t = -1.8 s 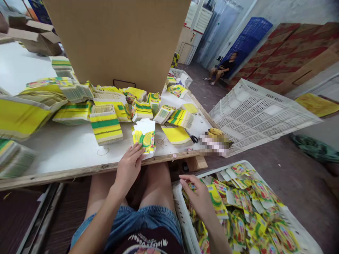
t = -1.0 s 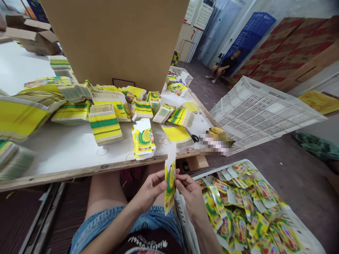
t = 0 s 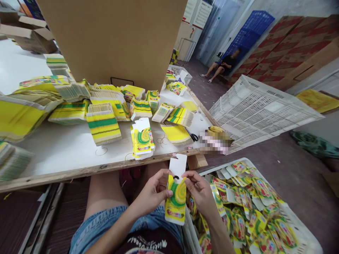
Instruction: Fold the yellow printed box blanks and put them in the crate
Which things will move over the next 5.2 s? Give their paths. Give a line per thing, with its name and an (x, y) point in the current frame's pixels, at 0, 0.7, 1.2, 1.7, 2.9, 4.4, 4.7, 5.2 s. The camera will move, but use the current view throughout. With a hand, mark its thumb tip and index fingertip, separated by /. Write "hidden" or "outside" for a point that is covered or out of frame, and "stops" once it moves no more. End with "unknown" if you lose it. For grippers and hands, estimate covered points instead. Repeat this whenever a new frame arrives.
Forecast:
yellow printed box blank: (176, 193) (175, 190) (177, 192) (207, 215) hidden hidden hidden hidden
yellow printed box blank: (142, 137) (142, 137) (142, 137) (142, 137) (143, 136) (167, 175) (168, 175) (174, 191)
left hand: (176, 195)/(173, 179) (175, 188)/(176, 171) (178, 190)/(176, 174) (148, 159)/(149, 147) (149, 154)/(146, 143) (167, 173)/(171, 168) (167, 174)/(162, 161) (174, 189)/(170, 175)
right hand: (185, 178)/(182, 180) (177, 181)/(179, 171) (181, 177)/(179, 172) (197, 179)/(197, 175) (161, 177)/(158, 179) (172, 180)/(170, 178) (172, 178)/(173, 175) (181, 180)/(178, 175)

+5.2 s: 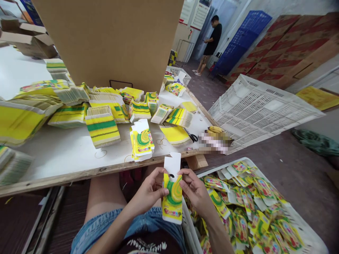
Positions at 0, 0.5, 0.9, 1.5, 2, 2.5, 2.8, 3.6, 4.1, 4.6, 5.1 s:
yellow printed box blank: (173, 193) (172, 191) (171, 190) (169, 190) (183, 189) hidden hidden hidden hidden hidden hidden
yellow printed box blank: (142, 139) (142, 139) (142, 139) (142, 139) (142, 139) (145, 140) (184, 163) (168, 180) (176, 194) (174, 193) (173, 192)
left hand: (173, 191)/(169, 176) (172, 188)/(171, 172) (172, 188)/(173, 171) (171, 187)/(171, 170) (169, 181)/(173, 169) (142, 159)/(150, 154) (170, 188)/(180, 179) (170, 176)/(169, 170) (176, 194)/(172, 180) (175, 189)/(173, 175) (173, 189)/(173, 172)
right hand: (180, 181)/(177, 176) (189, 174)/(185, 168) (174, 182)/(175, 172) (174, 182)/(175, 170) (187, 179)/(185, 175) (178, 177)/(173, 175) (186, 174)/(184, 171) (172, 180)/(172, 185) (183, 181)/(181, 179) (190, 175)/(187, 171) (173, 184)/(176, 171)

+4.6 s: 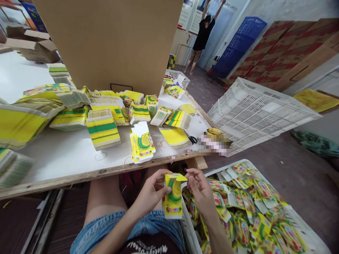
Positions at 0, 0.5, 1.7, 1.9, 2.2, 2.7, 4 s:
yellow printed box blank: (142, 141) (142, 141) (142, 141) (148, 145) (182, 167) (168, 182) (173, 192)
left hand: (175, 191)/(173, 177) (173, 190)/(172, 174) (147, 159)/(150, 153) (144, 166)/(152, 160) (168, 185)/(173, 174) (168, 182)/(174, 174) (174, 189)/(173, 176)
right hand: (189, 177)/(186, 172) (173, 186)/(175, 173) (186, 184)/(184, 179) (178, 175)/(172, 175) (185, 174)/(183, 171) (174, 182)/(173, 178) (189, 177)/(185, 172)

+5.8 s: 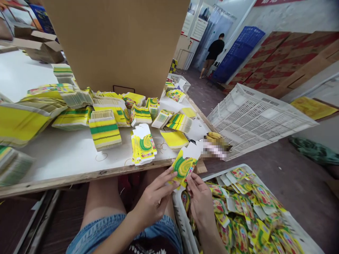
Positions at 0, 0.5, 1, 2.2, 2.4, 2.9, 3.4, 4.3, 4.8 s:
yellow printed box blank: (185, 165) (170, 182) (169, 181) (175, 192) (174, 194) (175, 197) (188, 195) (212, 190) (212, 190)
yellow printed box blank: (143, 144) (143, 144) (143, 144) (143, 144) (143, 144) (143, 144) (143, 143) (170, 188) (169, 183)
left hand: (170, 193)/(181, 185) (169, 185)/(176, 173) (169, 179)/(167, 170) (174, 192)/(176, 176) (172, 193)/(177, 177) (175, 195)/(175, 178) (145, 159)/(148, 151) (168, 185)/(174, 172) (169, 178)/(171, 174)
right hand: (186, 176)/(186, 173) (175, 184)/(173, 177) (172, 183)/(172, 185) (184, 181)/(180, 174) (177, 185)/(177, 174) (180, 181)/(176, 175) (183, 182)/(182, 179) (174, 183)/(172, 178) (174, 183)/(172, 185)

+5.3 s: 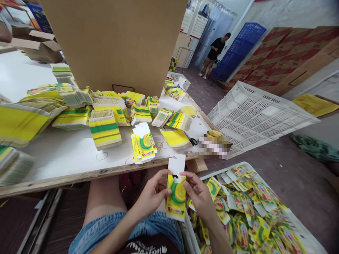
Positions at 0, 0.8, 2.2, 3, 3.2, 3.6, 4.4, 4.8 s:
yellow printed box blank: (143, 143) (143, 143) (166, 160) (163, 175) (164, 176) (171, 182) (176, 194) (172, 192)
left hand: (176, 191)/(173, 176) (174, 192)/(178, 176) (156, 178)/(166, 171) (164, 176)/(168, 169) (163, 173)/(162, 166) (170, 183)/(165, 164) (175, 194)/(170, 167) (172, 189)/(175, 176)
right hand: (183, 182)/(180, 176) (179, 186)/(179, 175) (177, 170)/(175, 164) (171, 182)/(169, 178) (170, 181)/(169, 184) (177, 181)/(179, 166) (181, 181)/(179, 187) (178, 185)/(176, 174)

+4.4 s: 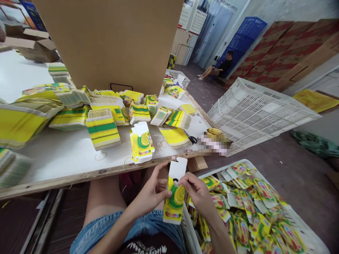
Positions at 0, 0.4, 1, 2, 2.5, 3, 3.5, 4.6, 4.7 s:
yellow printed box blank: (142, 141) (142, 141) (142, 141) (141, 141) (175, 163) (168, 176) (164, 177) (174, 195) (173, 197)
left hand: (175, 194)/(170, 167) (171, 188)/(174, 176) (176, 191)/(174, 176) (141, 159)/(146, 157) (166, 192)/(179, 189) (163, 177)/(167, 165) (164, 177)/(169, 172) (174, 191)/(173, 170) (173, 189)/(173, 175)
right hand: (181, 180)/(179, 186) (177, 184)/(176, 173) (180, 180)/(177, 175) (171, 180)/(169, 180) (183, 172)/(181, 169) (176, 177)/(177, 173) (171, 181)/(169, 179) (184, 178)/(181, 168) (187, 180)/(178, 177)

